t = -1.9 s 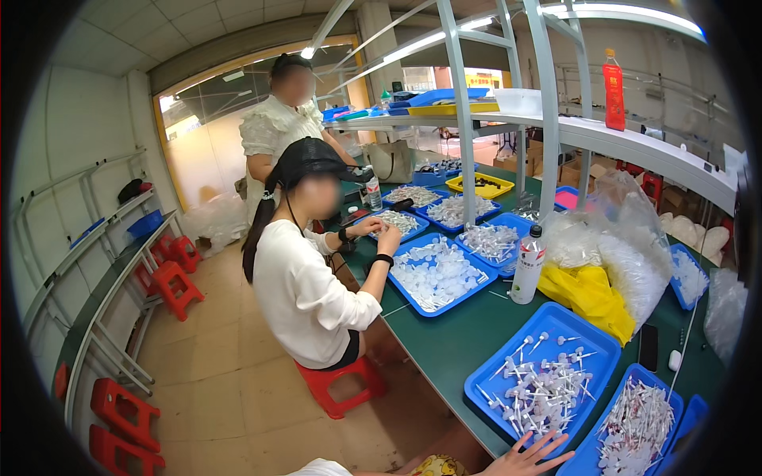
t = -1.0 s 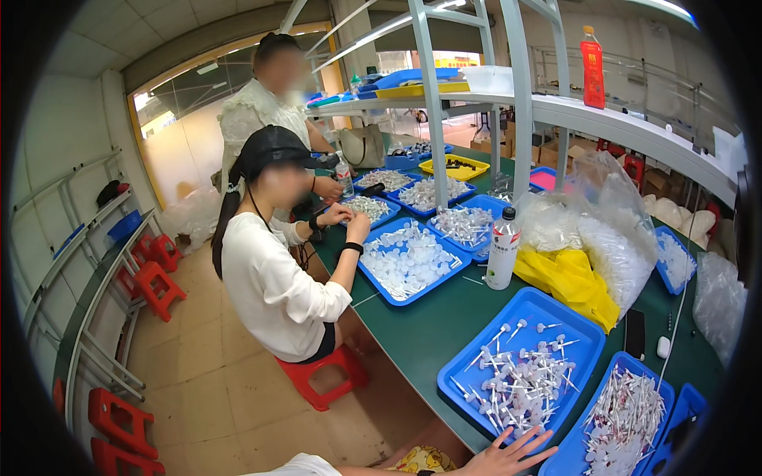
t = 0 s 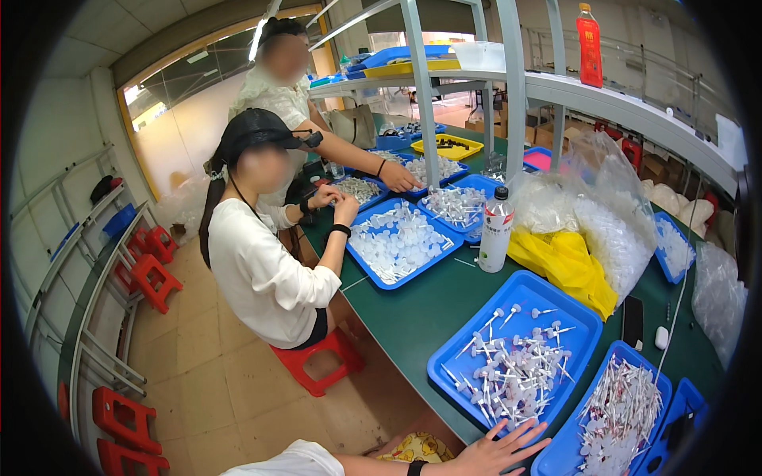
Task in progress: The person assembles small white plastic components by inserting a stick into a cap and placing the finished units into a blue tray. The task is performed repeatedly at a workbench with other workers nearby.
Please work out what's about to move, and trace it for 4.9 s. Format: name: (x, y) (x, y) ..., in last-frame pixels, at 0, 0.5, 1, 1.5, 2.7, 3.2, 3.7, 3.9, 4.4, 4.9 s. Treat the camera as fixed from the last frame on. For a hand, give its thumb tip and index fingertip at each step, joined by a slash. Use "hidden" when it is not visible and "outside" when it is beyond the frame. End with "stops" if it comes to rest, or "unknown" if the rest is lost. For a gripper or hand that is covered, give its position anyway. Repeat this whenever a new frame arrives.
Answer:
translucent round plastic cap: hidden hidden hidden hidden outside (522, 474) (506, 468) (506, 467) (505, 467) (510, 456)
left hand: (521, 471)/(549, 441) (521, 472)/(548, 441) (521, 471)/(547, 441) (520, 472)/(546, 441) outside/(538, 474) (510, 456)/(520, 452) (500, 466)/(518, 462) stops
right hand: outside/(621, 472) (587, 475)/(607, 466) outside/(611, 468) outside/(610, 465) outside/(554, 470) (586, 472)/(594, 462) (618, 395)/(620, 392) (615, 396)/(618, 394) (624, 405)/(627, 400) (628, 418)/(630, 418)

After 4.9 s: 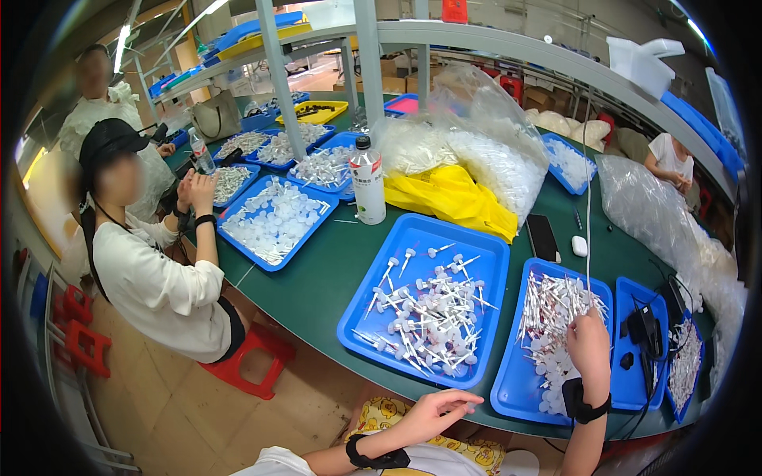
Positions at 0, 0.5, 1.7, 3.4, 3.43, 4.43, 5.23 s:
translucent round plastic cap: (466, 399) (463, 386) (489, 391) (496, 403) (496, 403) (477, 418) hidden
white plastic stick with wire: hidden (591, 355) (531, 392) (510, 403) (510, 403) (489, 418) hidden
left hand: (467, 409)/(479, 399) (456, 384)/(472, 375) (475, 393)/(499, 379) (487, 410)/(503, 390) (487, 410)/(502, 390) (475, 426)/(487, 404) (445, 365)/(456, 341)
right hand: (575, 329)/(577, 328) (582, 336)/(583, 326) (530, 400)/(543, 392) (518, 423)/(522, 400) (517, 423)/(522, 400) (491, 425)/(498, 412) (525, 420)/(532, 413)

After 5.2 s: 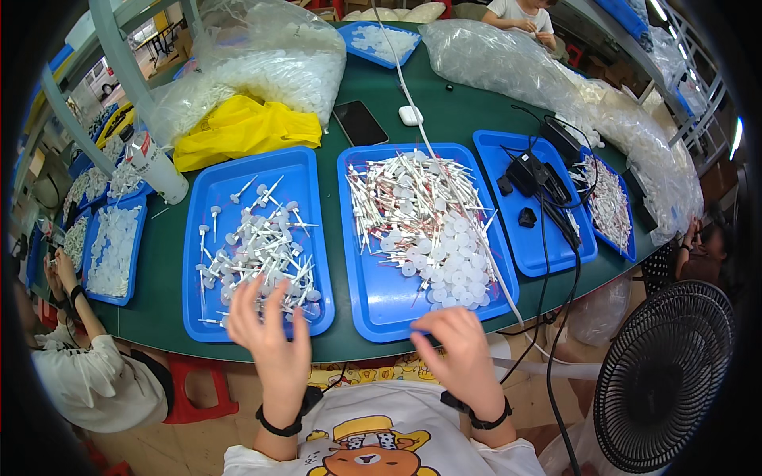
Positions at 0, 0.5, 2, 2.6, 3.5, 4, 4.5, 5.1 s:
white plastic stick with wire: hidden hidden hidden hidden (465, 325) (446, 329) stops
left hand: (292, 315)/(283, 286) (329, 320)/(332, 306) (388, 327)/(395, 312) (393, 326)/(400, 308) (392, 337)/(395, 312) (390, 331)/(400, 335) (389, 331)/(394, 342) (385, 328)/(391, 338)
right hand: (421, 337)/(422, 327) (460, 291)/(457, 275) (478, 239)/(494, 220) (411, 237)/(413, 227) (438, 330)/(438, 313) (432, 337)/(426, 325) stops

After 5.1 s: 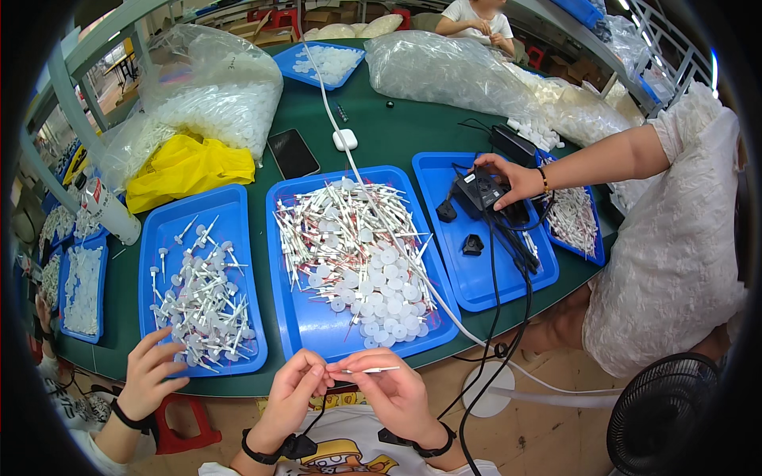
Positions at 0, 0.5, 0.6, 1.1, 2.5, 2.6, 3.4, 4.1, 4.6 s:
translucent round plastic cap: hidden hidden (310, 365) (334, 360) (328, 367) (328, 367) (333, 380) (324, 379) hidden
white plastic stick with wire: (373, 370) (380, 369) (388, 365) (398, 370) (388, 395) (387, 394) (368, 385) (361, 383) hidden
left hand: (317, 364)/(325, 372) (313, 362)/(324, 359) (312, 362)/(323, 348) (333, 369)/(331, 342) (316, 369)/(330, 354) (316, 369)/(330, 354) (320, 373)/(337, 367) (331, 391)/(323, 370) (227, 339)/(204, 315)
right hand: (357, 376)/(348, 365) (363, 373)/(355, 362) (369, 369)/(363, 358) (371, 371)/(370, 359) (353, 387)/(354, 379) (353, 387)/(354, 379) (346, 388)/(344, 377) (337, 388)/(337, 381) (373, 367)/(375, 344)

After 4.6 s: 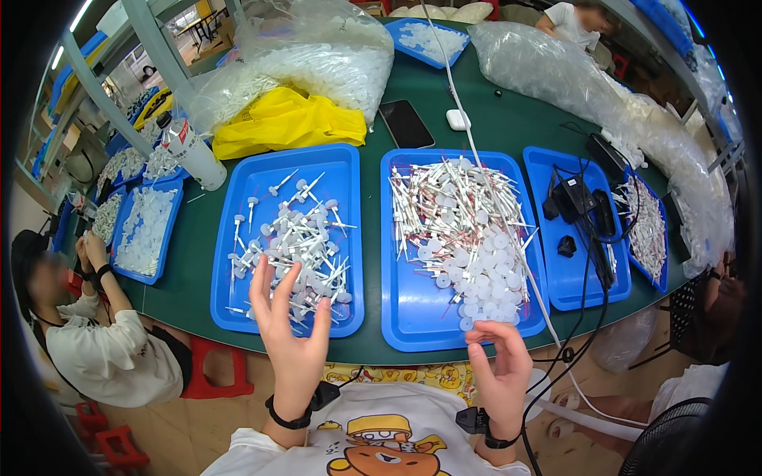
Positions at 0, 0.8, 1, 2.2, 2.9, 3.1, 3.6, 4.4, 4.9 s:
translucent round plastic cap: hidden hidden hidden (429, 310) (426, 330) (427, 337) (422, 336) (434, 357) (428, 362)
white plastic stick with wire: hidden hidden hidden hidden (499, 343) (498, 346) (495, 355) (475, 365) (470, 368)
left hand: (323, 301)/(304, 272) (459, 307)/(464, 286) (445, 316)/(445, 300) (431, 320)/(432, 303) (416, 339)/(428, 311) (416, 347)/(429, 317) (411, 346)/(425, 319) (421, 372)/(430, 343) (420, 376)/(426, 354)
right hand: (468, 348)/(476, 325) (496, 320)/(501, 314) (503, 302)/(506, 297) (469, 251)/(478, 250) (474, 347)/(470, 330) (473, 348)/(473, 335) (464, 357)/(465, 342) (441, 367)/(451, 353) (431, 369)/(444, 358)

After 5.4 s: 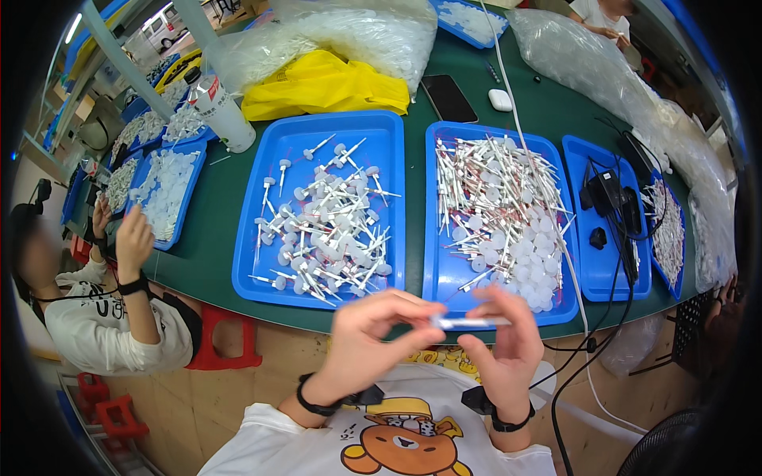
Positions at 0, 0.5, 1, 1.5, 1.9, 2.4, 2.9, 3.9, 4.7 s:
thin white plastic stick: (475, 281) (475, 281) (484, 285) (493, 288) (459, 298) (444, 290) (445, 284) hidden hidden
white plastic stick with wire: hidden hidden hidden hidden hidden hidden (470, 234) (576, 291) (532, 364)
left hand: (433, 336)/(437, 309) (412, 301)/(415, 278) (471, 300)/(477, 285) (472, 308)/(480, 288) (451, 313)/(454, 297) (442, 313)/(443, 291) (441, 310)/(431, 301) (477, 288)/(489, 252) (438, 325)/(452, 293)
right hand: (460, 335)/(485, 300) (503, 311)/(506, 300) (490, 266)/(492, 257) (516, 238)/(517, 231) (482, 226)/(481, 222) (449, 219)/(460, 217) (464, 236)/(476, 235) (578, 292)/(564, 285) (512, 344)/(522, 315)

